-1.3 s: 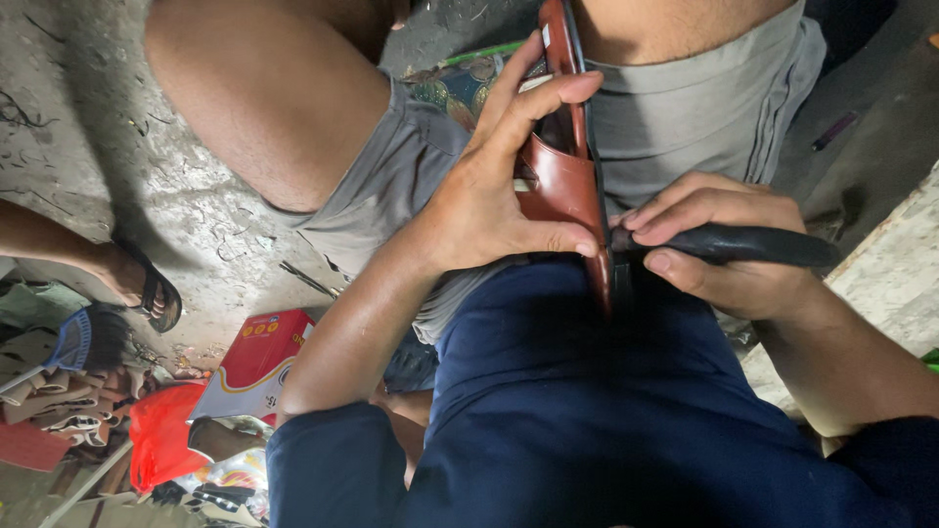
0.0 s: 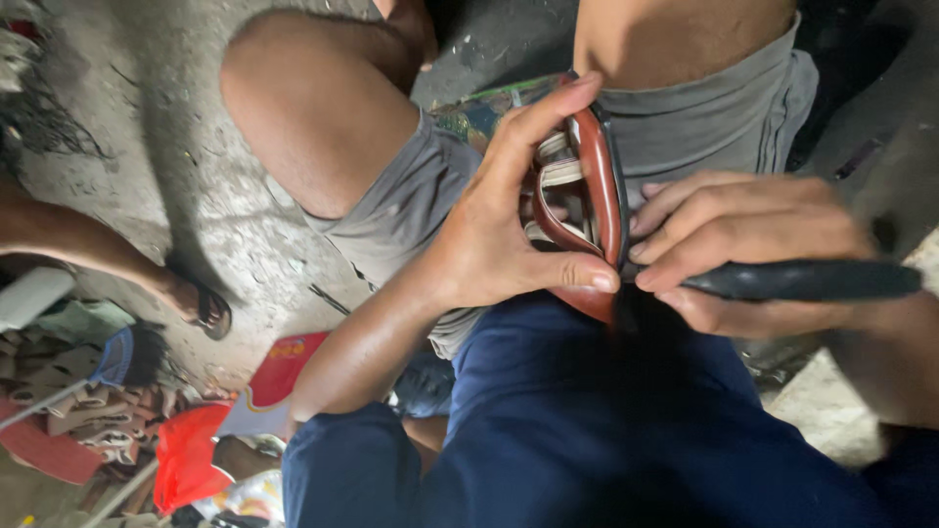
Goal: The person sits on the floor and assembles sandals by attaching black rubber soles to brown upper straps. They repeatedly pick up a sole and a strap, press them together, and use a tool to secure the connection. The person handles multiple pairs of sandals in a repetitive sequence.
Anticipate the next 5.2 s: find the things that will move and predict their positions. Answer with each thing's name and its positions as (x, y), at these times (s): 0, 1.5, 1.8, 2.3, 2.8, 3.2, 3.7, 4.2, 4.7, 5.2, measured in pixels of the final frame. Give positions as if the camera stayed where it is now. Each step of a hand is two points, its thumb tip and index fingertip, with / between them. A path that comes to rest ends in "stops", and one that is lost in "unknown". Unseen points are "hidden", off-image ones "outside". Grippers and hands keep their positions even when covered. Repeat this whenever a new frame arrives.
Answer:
brown sandal with black sole: (591, 198) (625, 252) (575, 235) (560, 263) (539, 241) (545, 225) (560, 226) (571, 150) (562, 163) (543, 150)
black-handled pincer tool: (778, 280) (917, 256) (803, 274) (719, 277) (713, 280) (707, 258) (711, 259) (738, 289) (721, 294) (795, 247)
left hand: (608, 285)/(575, 91) (640, 282)/(655, 195) (603, 316)/(627, 166) (576, 299)/(598, 239) (589, 317)/(605, 254) (595, 338)/(575, 192) (602, 302)/(605, 196) (576, 229)/(469, 71) (589, 230)/(489, 51) (584, 214)/(405, 130)
right hand: (663, 297)/(663, 273) (738, 315)/(720, 284) (676, 307)/(672, 285) (631, 303)/(629, 288) (638, 314)/(634, 299) (631, 301)/(619, 282) (636, 307)/(622, 288) (635, 244)/(677, 219) (618, 281)/(669, 243) (693, 243)/(733, 188)

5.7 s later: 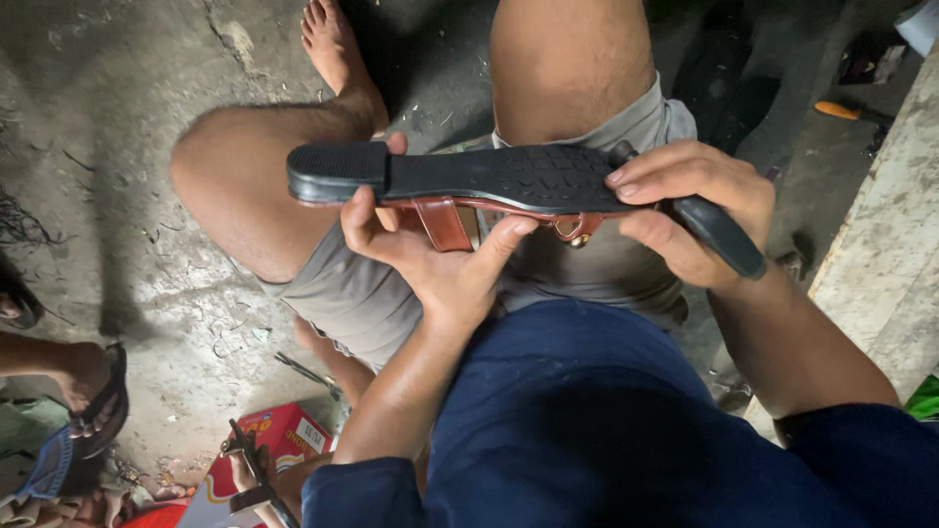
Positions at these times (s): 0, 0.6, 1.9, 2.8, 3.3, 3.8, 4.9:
brown sandal with black sole: (467, 188) (496, 210) (528, 223) (557, 218) (565, 213) (555, 222) (397, 191)
black-handled pincer tool: (701, 220) (681, 293) (680, 263) (683, 219) (691, 204) (702, 248) (593, 261)
left hand: (529, 225)/(374, 197) (533, 299)/(488, 163) (511, 261)/(456, 121) (554, 236)/(553, 105) (557, 223)/(557, 122) (559, 289)/(535, 101) (298, 266)/(182, 217)
right hand: (622, 222)/(634, 190) (615, 326)/(612, 281) (623, 297)/(616, 278) (608, 249)/(604, 228) (617, 234)/(611, 216) (634, 285)/(625, 266) (601, 272)/(588, 202)

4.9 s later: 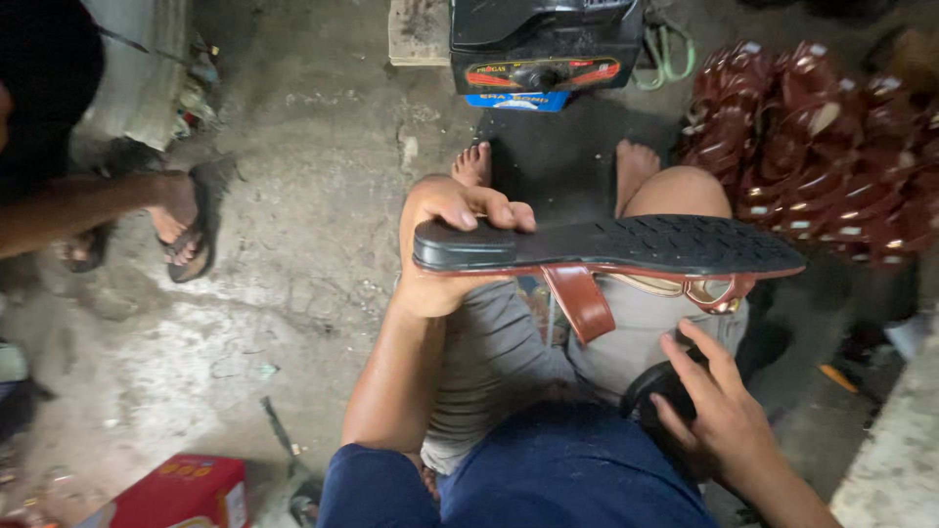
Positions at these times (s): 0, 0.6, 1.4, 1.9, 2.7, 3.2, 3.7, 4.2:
brown sandal with black sole: (605, 257) (567, 280) (509, 194) (539, 225) (535, 231) (434, 233) (498, 266) (564, 229)
black-handled pincer tool: (656, 387) hidden hidden hidden hidden (656, 315) stops
left hand: (506, 280)/(466, 222) (467, 310)/(431, 257) (470, 183)/(463, 154) (461, 194)/(471, 159) (463, 216)/(453, 182) (341, 229)/(394, 171) (383, 211)/(433, 240) (433, 198)/(489, 147)
right hand: (655, 403)/(665, 339) (635, 376)/(641, 322) (517, 200)/(513, 163) (556, 217)/(561, 195) (564, 216)/(573, 197) (479, 290)/(481, 267) (566, 269)/(554, 240) (644, 260)/(611, 266)

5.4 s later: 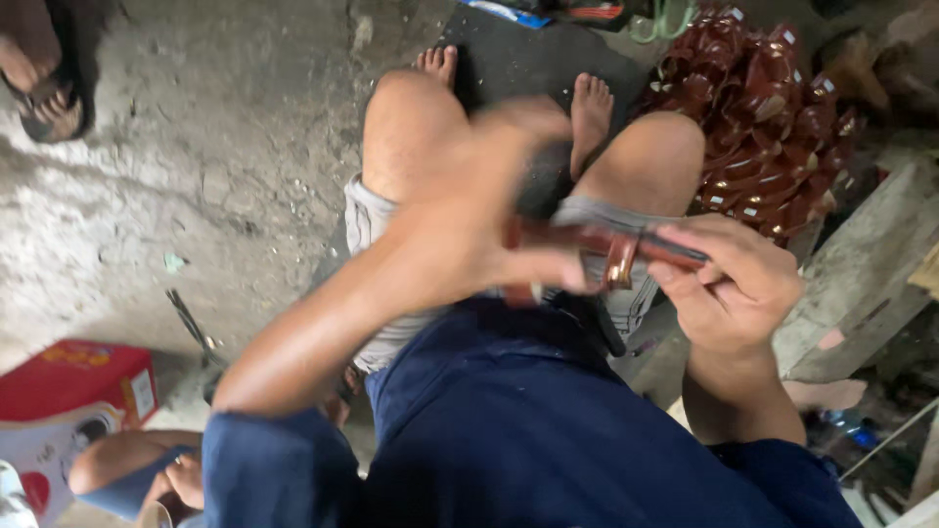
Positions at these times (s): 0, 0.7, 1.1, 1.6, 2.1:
brown sandal with black sole: (602, 249) (548, 265) (539, 285) stops
black-handled pincer tool: (594, 320) (594, 320) (617, 330) (625, 363) (627, 353)
left hand: (586, 279)/(567, 145) (547, 352)/(560, 289) (533, 362)/(551, 310) (518, 361)/(533, 305) (531, 363)/(537, 308)
right hand: (637, 262)/(655, 230) (549, 390)/(568, 356) (599, 344)/(621, 322) (561, 382)/(555, 366) (559, 377)/(547, 364)

